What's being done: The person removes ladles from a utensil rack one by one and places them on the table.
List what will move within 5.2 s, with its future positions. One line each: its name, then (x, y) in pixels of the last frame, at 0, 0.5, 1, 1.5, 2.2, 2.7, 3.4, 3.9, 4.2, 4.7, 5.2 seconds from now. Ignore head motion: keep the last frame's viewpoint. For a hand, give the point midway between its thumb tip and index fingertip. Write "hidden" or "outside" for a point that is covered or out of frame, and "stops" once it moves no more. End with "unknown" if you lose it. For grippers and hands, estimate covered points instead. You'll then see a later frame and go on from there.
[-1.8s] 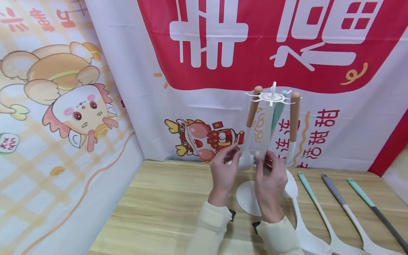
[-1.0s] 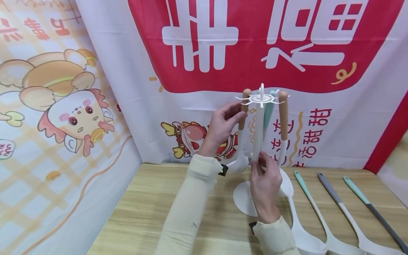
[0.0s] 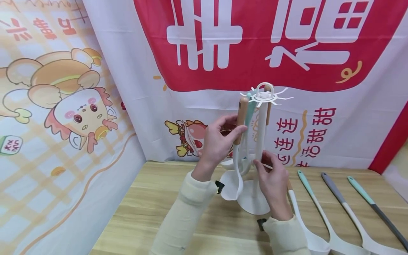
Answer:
white ladle with wooden handle: (236, 153) (234, 153) (239, 152) (235, 153) (210, 182) (218, 202) (225, 204) stops
left hand: (240, 122) (237, 130) (240, 120) (234, 119) (209, 143) (218, 170) (224, 172) (226, 173) (226, 172) (221, 141) (245, 115)

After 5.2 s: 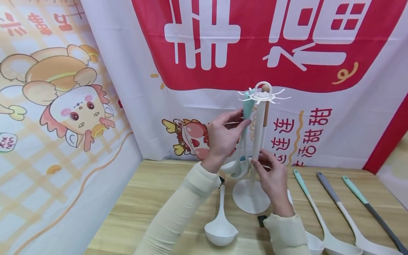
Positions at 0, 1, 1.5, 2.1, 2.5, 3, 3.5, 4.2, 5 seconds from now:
white ladle with mint handle: (244, 137) (243, 141) (242, 140) (236, 141) (238, 145) (242, 156) (231, 164) (197, 168) (197, 194)
left hand: (243, 114) (242, 116) (238, 114) (232, 112) (234, 119) (239, 135) (231, 146) (201, 136) (203, 167)

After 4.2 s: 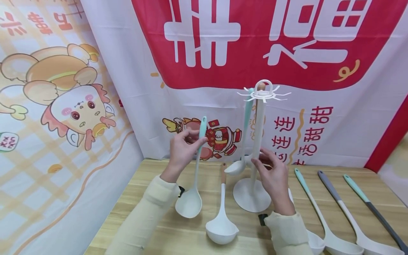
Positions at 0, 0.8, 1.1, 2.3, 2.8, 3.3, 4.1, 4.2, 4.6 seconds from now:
white ladle with mint handle: (198, 167) (198, 193) (199, 196) (202, 197) stops
left hand: (201, 135) (204, 166) (204, 170) (204, 176) (205, 172) (235, 123) (245, 115) (245, 115) (243, 118)

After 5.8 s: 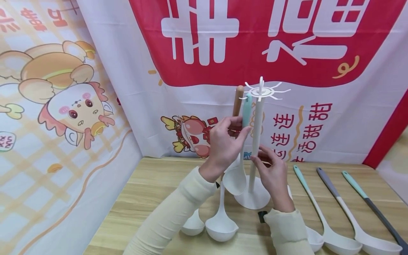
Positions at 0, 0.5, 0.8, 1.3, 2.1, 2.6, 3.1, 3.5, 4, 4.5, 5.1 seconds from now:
white ladle with mint handle: (242, 149) (242, 145) (242, 145) (235, 149) (194, 156) (177, 179) (177, 190) (179, 191) (180, 193) (179, 194) (172, 223)
left hand: (244, 124) (244, 120) (243, 119) (237, 122) (201, 130) (186, 153) (183, 166) (183, 170) (185, 174) (184, 174) (188, 165)

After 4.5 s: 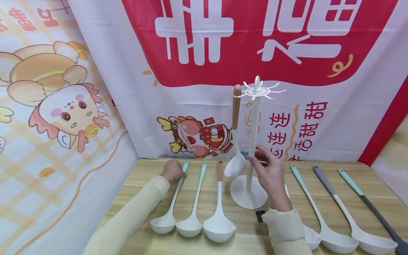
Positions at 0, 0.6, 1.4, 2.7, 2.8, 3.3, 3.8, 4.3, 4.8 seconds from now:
white ladle with mint handle: (175, 196) (164, 227) stops
white ladle with wooden handle: (235, 135) (235, 135) (235, 135) (234, 143) (234, 144) (237, 147) (239, 149) (239, 149) (237, 146)
left hand: (180, 175) (185, 166) (234, 106) (235, 114) (235, 115) (239, 117) (242, 118) (243, 117) (241, 113)

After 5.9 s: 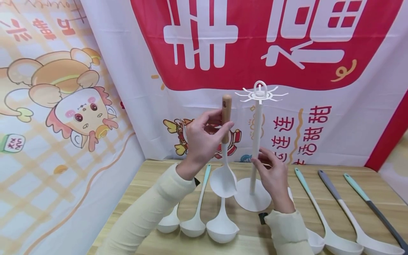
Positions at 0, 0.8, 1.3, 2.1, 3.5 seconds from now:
white ladle with wooden handle: (225, 149) (183, 159) (158, 170) (150, 189) (155, 193)
left hand: (225, 117) (189, 127) (167, 139) (165, 158) (169, 170)

